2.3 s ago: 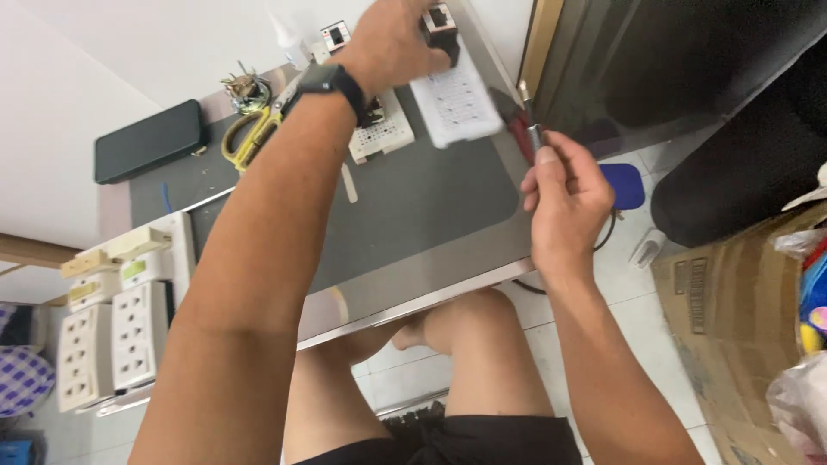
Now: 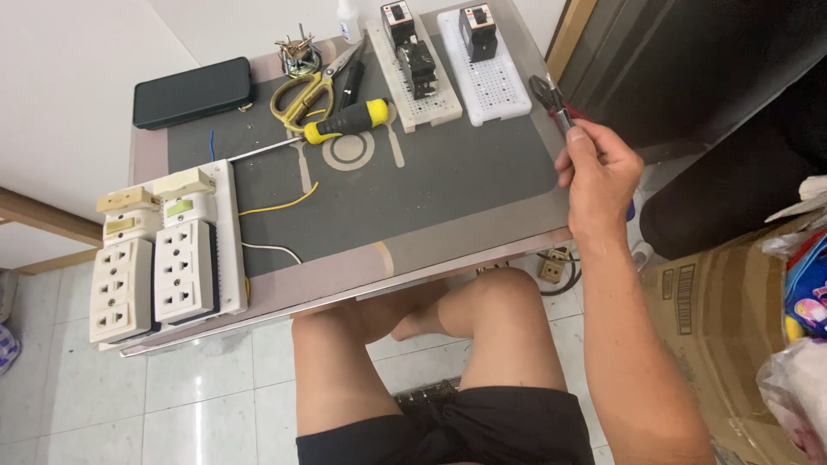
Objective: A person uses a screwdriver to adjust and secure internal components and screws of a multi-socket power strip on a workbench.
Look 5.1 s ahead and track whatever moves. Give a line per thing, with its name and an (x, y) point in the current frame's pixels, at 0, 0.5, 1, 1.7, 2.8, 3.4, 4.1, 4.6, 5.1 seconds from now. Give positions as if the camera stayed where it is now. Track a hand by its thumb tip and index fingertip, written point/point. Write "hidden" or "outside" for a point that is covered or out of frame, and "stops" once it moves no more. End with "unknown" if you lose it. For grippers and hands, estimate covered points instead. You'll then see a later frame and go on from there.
white multi-socket power strip board: (168, 256) (168, 256) (157, 259) (273, 267) (388, 222) (374, 226) stops
black screwdriver with blue cap: (563, 119) (605, 112) (590, 113) (565, 116) (561, 119) (396, 183) (338, 189) (344, 198) (334, 193)
right hand: (570, 135)/(565, 122) (604, 127)/(601, 130) unknown

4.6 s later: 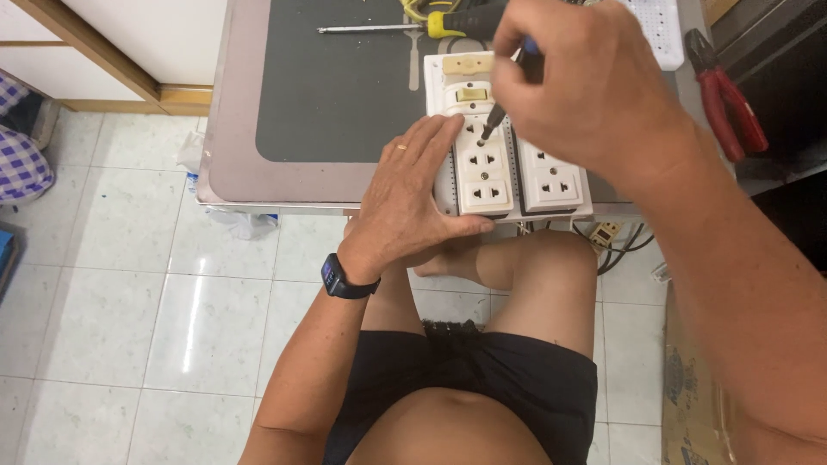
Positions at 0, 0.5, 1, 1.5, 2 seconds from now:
white multi-socket power strip board: (505, 137) (507, 138) (493, 162) (502, 144) (502, 141)
right hand: (509, 62)/(514, 63) (476, 49)/(482, 43) (495, 58)/(478, 60) (512, 65)/(482, 25) (497, 54)/(492, 46)

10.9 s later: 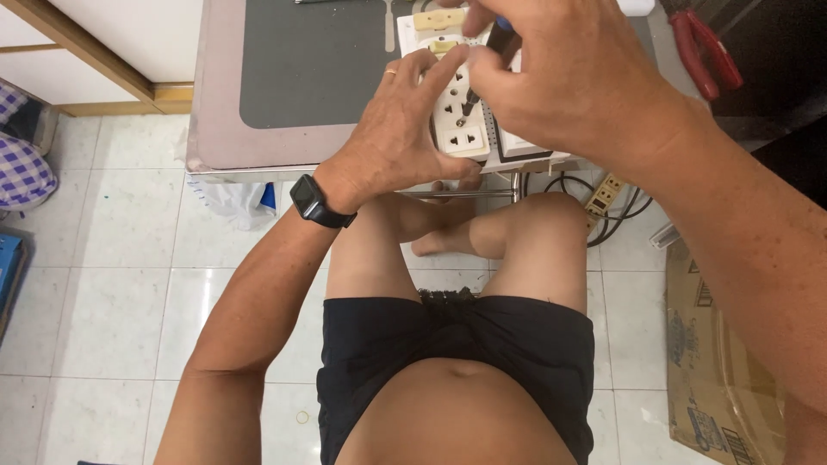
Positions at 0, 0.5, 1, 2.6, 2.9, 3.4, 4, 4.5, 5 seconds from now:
white multi-socket power strip board: (479, 98) (481, 89) (477, 84) (480, 79) stops
black screwdriver with blue cap: (490, 58) hidden hidden (517, 58) (514, 64) (504, 69) (499, 79) (491, 80) (515, 41)
left hand: (470, 176)/(467, 49) (484, 177)/(446, 45) (482, 167)/(456, 61) (478, 158)/(446, 66) (478, 157)/(451, 73) (477, 159)/(454, 91) (477, 155)/(460, 120) (474, 119)/(467, 116) (465, 115)/(460, 118)

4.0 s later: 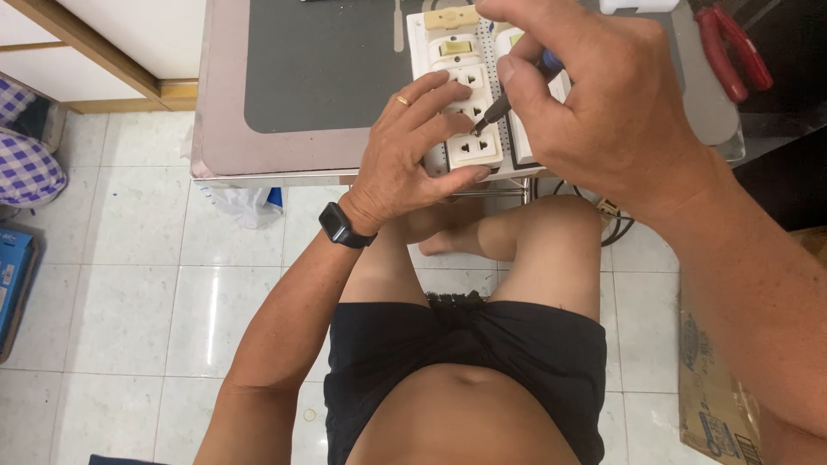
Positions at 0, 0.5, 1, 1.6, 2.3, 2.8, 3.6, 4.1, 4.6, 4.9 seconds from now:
white multi-socket power strip board: (492, 93) (491, 94) (495, 88) (493, 92) (497, 99) (501, 108) (501, 108) (506, 102) (499, 108) (503, 109)
black screwdriver with blue cap: (512, 93) (503, 95) (530, 51) (489, 52) (473, 49) (465, 57) (467, 57) (469, 57) (463, 79) (465, 82)
left hand: (487, 167)/(468, 131) (483, 130)/(476, 126) (475, 125)/(469, 128) (472, 143)/(467, 123) (450, 125)/(427, 150) (423, 119)/(405, 134) (426, 126)/(428, 150) (445, 116)/(479, 119) (484, 128)/(453, 146) (461, 122)/(450, 147)
right hand: (514, 58)/(488, 11) (511, 58)/(482, 14) outside/(557, 31) outside/(522, 21) (488, 10)/outside outside/(492, 7) (491, 5)/(476, 18) (549, 7)/(519, 14) (504, 7)/(482, 14) (528, 19)/(505, 42)

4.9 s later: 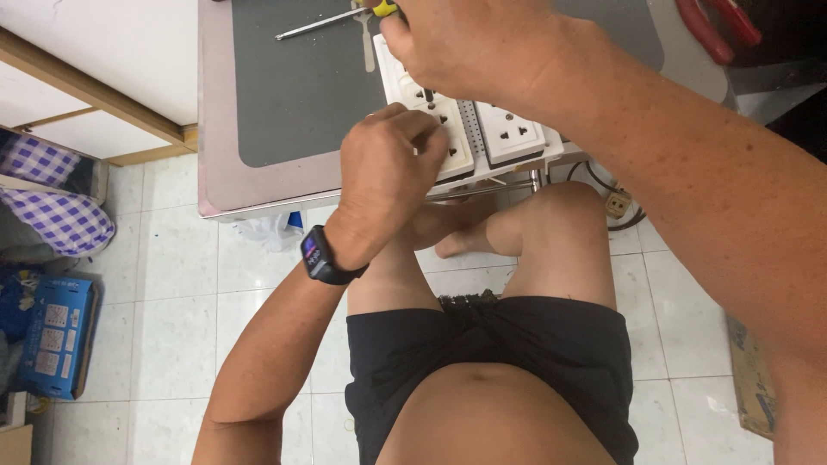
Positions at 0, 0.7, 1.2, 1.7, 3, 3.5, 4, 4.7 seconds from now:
white multi-socket power strip board: (465, 112) (468, 111) (466, 110) (471, 116) (462, 112) (449, 100) (441, 108) (448, 103)
left hand: (431, 130)/(424, 156) (414, 133)/(390, 137) (433, 115)/(418, 128) (448, 122)/(428, 128) (461, 187)/(404, 76) (465, 183)/(398, 71) stops
right hand: (478, 21)/(458, 48) (446, 22)/(434, 21) unknown

